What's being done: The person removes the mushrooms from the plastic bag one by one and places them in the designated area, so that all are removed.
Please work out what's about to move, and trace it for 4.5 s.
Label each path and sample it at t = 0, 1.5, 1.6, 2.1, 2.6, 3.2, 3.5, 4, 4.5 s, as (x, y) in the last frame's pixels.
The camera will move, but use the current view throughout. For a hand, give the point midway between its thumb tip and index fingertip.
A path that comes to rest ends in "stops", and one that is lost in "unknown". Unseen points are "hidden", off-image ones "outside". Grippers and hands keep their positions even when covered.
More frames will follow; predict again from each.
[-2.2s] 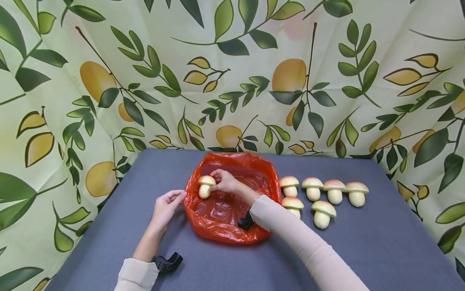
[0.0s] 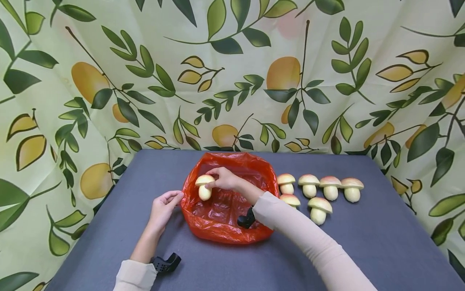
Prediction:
toy mushroom with a cream stem: (205, 186) (217, 197) (219, 198) (232, 197) (250, 196) (267, 195) (277, 192) (290, 191) (304, 194)
right hand: (206, 183) (218, 192) (221, 192) (235, 192) (254, 191) (271, 189) (282, 187) (297, 186) (309, 188)

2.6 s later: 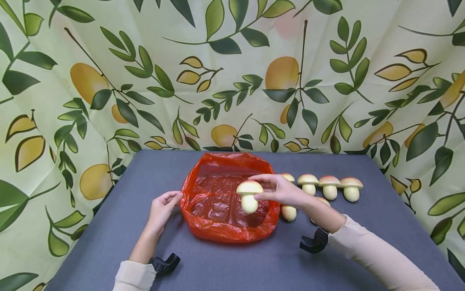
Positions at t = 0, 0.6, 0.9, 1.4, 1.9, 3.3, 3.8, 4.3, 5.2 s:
toy mushroom with a cream stem: (249, 196) (266, 195) (276, 192) (289, 190) (302, 194) (331, 198) (338, 202) (341, 205) (335, 210)
right hand: (253, 191) (270, 189) (280, 186) (295, 185) (308, 188) (340, 193) (348, 198) (350, 202) (341, 205)

